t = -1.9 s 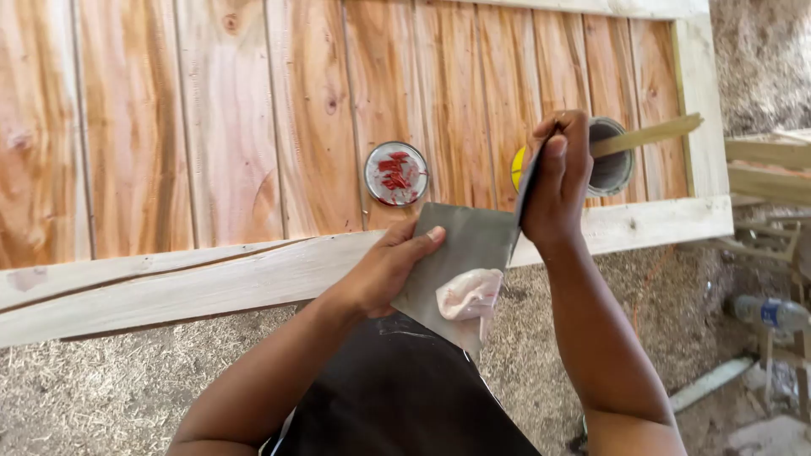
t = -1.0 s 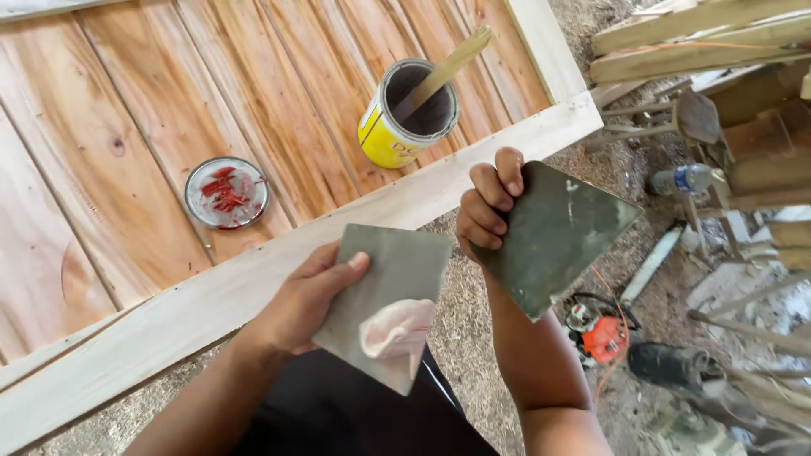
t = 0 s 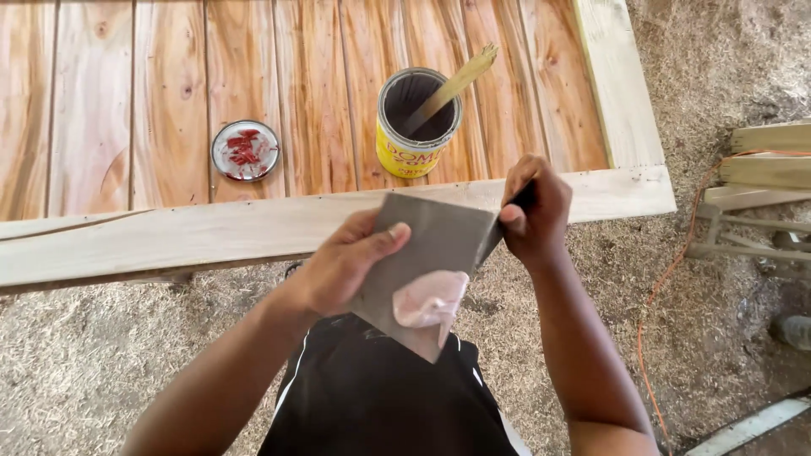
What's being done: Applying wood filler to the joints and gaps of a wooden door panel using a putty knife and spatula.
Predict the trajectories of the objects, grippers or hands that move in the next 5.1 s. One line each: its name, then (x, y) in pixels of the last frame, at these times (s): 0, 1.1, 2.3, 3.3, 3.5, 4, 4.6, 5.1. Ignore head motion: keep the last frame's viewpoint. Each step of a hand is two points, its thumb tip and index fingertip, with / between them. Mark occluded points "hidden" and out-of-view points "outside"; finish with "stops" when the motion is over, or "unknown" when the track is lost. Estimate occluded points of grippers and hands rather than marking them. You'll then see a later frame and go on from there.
gray metal spatula plate with pink filler: (421, 271) (456, 167) (483, 181) (651, 142) (666, 130) (672, 174) (661, 270) (678, 227)
dark green metal scraper blade: (503, 222) (505, 213) (558, 242) (762, 185) (789, 117) (729, 136) (643, 152) (647, 158)
left hand: (403, 226)/(427, 223) (446, 138)/(453, 155) (460, 149)/(477, 155) (642, 124)/(645, 132) (656, 113)/(661, 115) (660, 169)/(658, 162) (651, 279)/(642, 269) (668, 234)/(659, 226)
right hand: (508, 217)/(517, 192) (504, 241)/(456, 225) (563, 270)/(547, 235) (772, 196)/(760, 173) (795, 138)/(769, 119) (751, 152)/(724, 164) (645, 159)/(628, 167) (652, 162)/(635, 175)

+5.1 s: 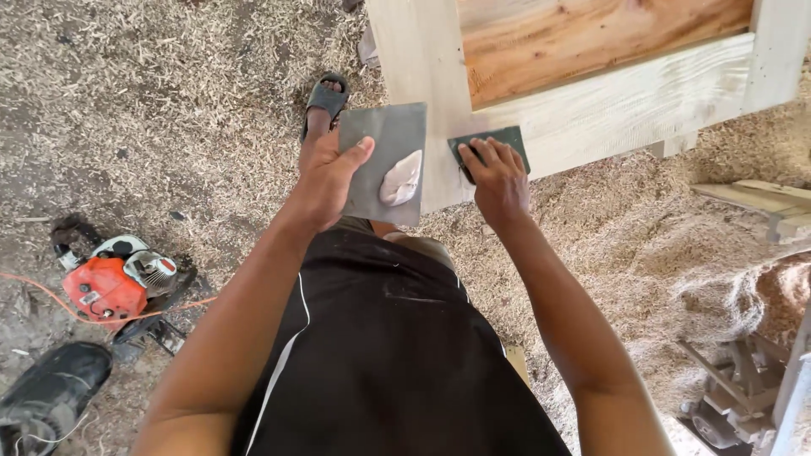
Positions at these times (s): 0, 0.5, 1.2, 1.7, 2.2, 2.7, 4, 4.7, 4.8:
gray metal spatula plate with pink filler: (383, 162) (395, 168) (432, 187) (396, 150) (405, 166) (439, 175) (453, 180) (416, 53) (381, 16)
dark green metal scraper blade: (489, 153) (497, 213) (514, 222) (518, 161) (487, 187) (484, 221) (455, 212) (510, 184) (503, 184)
left hand: (368, 143)/(380, 136) (380, 148)/(393, 141) (424, 163)/(441, 164) (381, 125)/(395, 119) (392, 143)/(405, 137) (431, 149)/(447, 144) (450, 155)/(460, 152) (412, 13)/(426, 22) outside
right hand: (483, 163)/(463, 144) (489, 225)/(472, 205) (505, 244)/(473, 236) (498, 172)/(479, 168) (476, 198)/(460, 182) (473, 232)/(461, 206) (452, 213)/(477, 199) (511, 189)/(510, 194) (506, 175)/(498, 182)

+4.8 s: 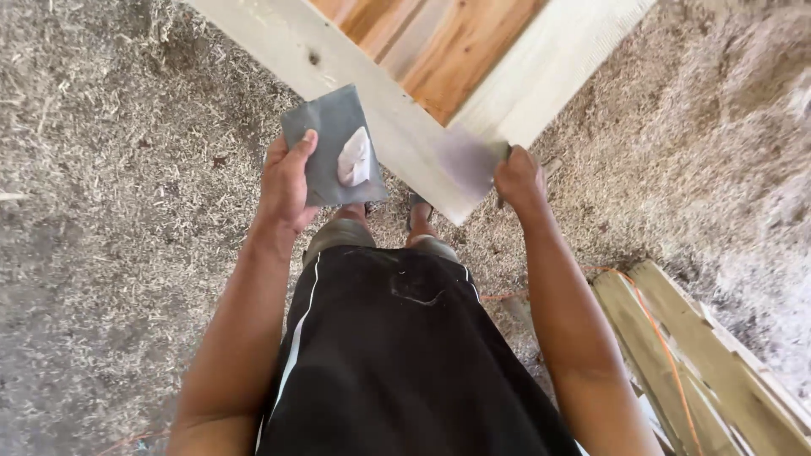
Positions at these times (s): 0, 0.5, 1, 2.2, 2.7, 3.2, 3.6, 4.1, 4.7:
gray metal spatula plate with pink filler: (333, 148) (258, 132) (250, 131) (527, 59) outside outside outside outside (671, 62)
dark green metal scraper blade: (504, 167) (484, 154) (445, 114) outside outside outside outside outside outside
left hand: (311, 131)/(325, 123) (230, 118)/(244, 113) (220, 117)/(236, 109) (510, 54)/(508, 43) outside outside outside outside (658, 75)/(644, 61)
right hand: (501, 160)/(501, 167) (489, 138)/(487, 148) (452, 92)/(458, 93) outside outside outside outside outside outside

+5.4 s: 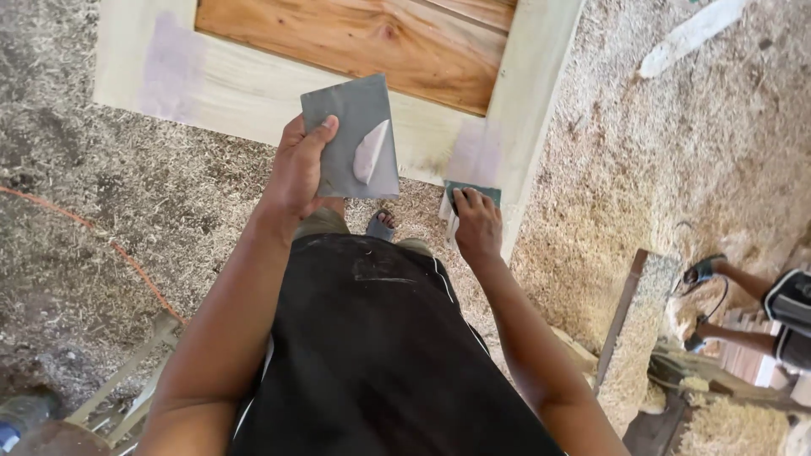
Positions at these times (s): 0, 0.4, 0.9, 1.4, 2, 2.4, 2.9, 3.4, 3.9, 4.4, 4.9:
gray metal spatula plate with pink filler: (350, 138) (369, 144) (442, 123) (328, 130) (325, 117) (282, 102) (287, 50) (326, 102) (255, 53) (251, 42) (234, 16)
dark green metal scraper blade: (471, 199) (490, 183) (498, 201) (481, 131) (446, 145) (436, 176) (401, 139) (367, 140) (410, 177) (373, 183) (383, 174)
left hand: (333, 119)/(345, 115) (352, 123)/(365, 118) (408, 104)/(426, 94) (293, 116)/(306, 97) (287, 105)/(295, 87) (246, 84)/(259, 69) (267, 16)/(283, 14) (327, 71)/(349, 83) (240, 18)/(263, 18) (234, 8)/(260, 7) outside
right hand: (470, 212)/(460, 188) (507, 199)/(480, 184) (506, 211)/(503, 190) (496, 144)/(477, 125) (457, 158)/(440, 135) (433, 192)/(424, 164) (413, 152)/(402, 126) (359, 171)/(319, 145) (400, 191)/(393, 168) (363, 194)/(361, 165) (378, 193)/(365, 156)

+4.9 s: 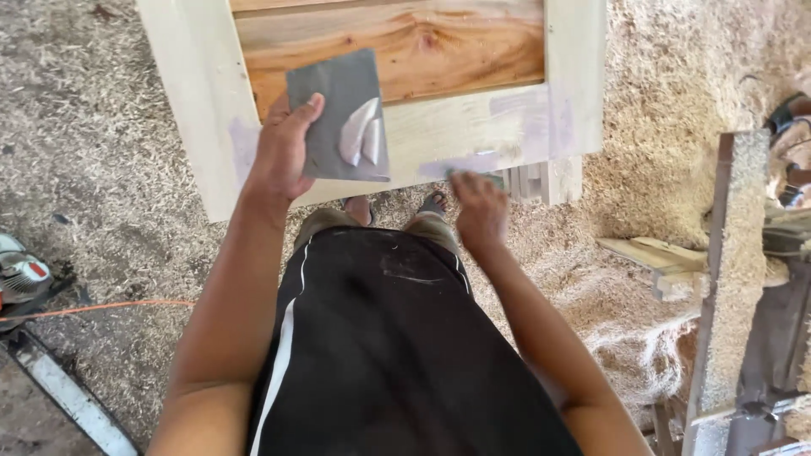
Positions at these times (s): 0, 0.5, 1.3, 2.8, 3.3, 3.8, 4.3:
gray metal spatula plate with pink filler: (338, 118) (343, 121) (271, 106) (256, 116) (282, 108) (261, 102) (316, 126)
dark green metal scraper blade: (474, 182) (429, 163) (503, 135) (514, 154) (505, 146) (465, 149) (530, 55)
left hand: (317, 97)/(327, 83) (321, 100)/(330, 89) (239, 88)/(255, 68) (222, 101)/(230, 78) (249, 90)/(265, 71) (222, 90)/(233, 69) (285, 121)/(291, 103)
right hand: (475, 201)/(451, 172) (428, 179)/(433, 165) (505, 152)/(500, 132) (503, 166)/(488, 144) (500, 151)/(509, 149) (468, 151)/(470, 134) (539, 56)/(521, 42)

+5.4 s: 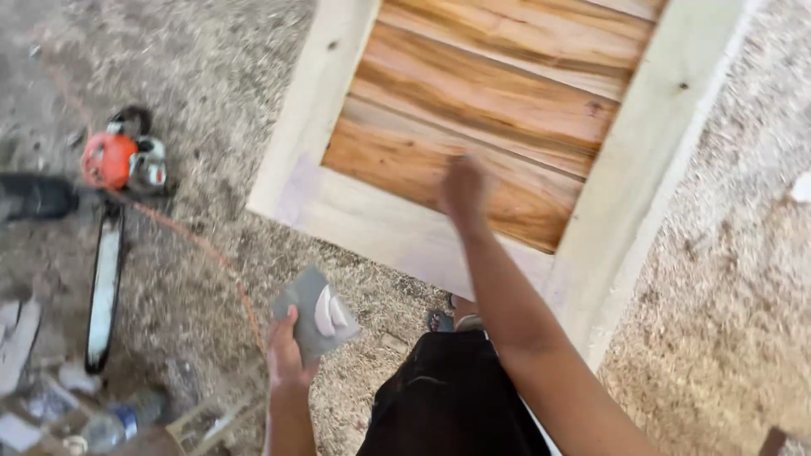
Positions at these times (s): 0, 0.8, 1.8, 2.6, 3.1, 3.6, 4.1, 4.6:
gray metal spatula plate with pink filler: (314, 314) (449, 185) (495, 250) (494, 265) (495, 272) (499, 274) (511, 270) (516, 259)
dark green metal scraper blade: hidden (554, 239) (655, 157) (638, 146) (639, 146) (637, 145) (671, 166) (633, 128)
left hand: (292, 308)/(295, 296) (443, 160)/(458, 163) (478, 240)/(480, 226) (474, 260)/(477, 246) (477, 268)/(478, 252) (480, 269)/(483, 255) (492, 263)/(495, 247) (499, 252)/(503, 237)
right hand: (452, 173)/(461, 163) (550, 251)/(550, 225) (662, 168)/(631, 172) (651, 159)/(618, 161) (652, 158)/(619, 162) (648, 161)/(617, 161) (675, 181)/(649, 178) (648, 134)/(633, 127)

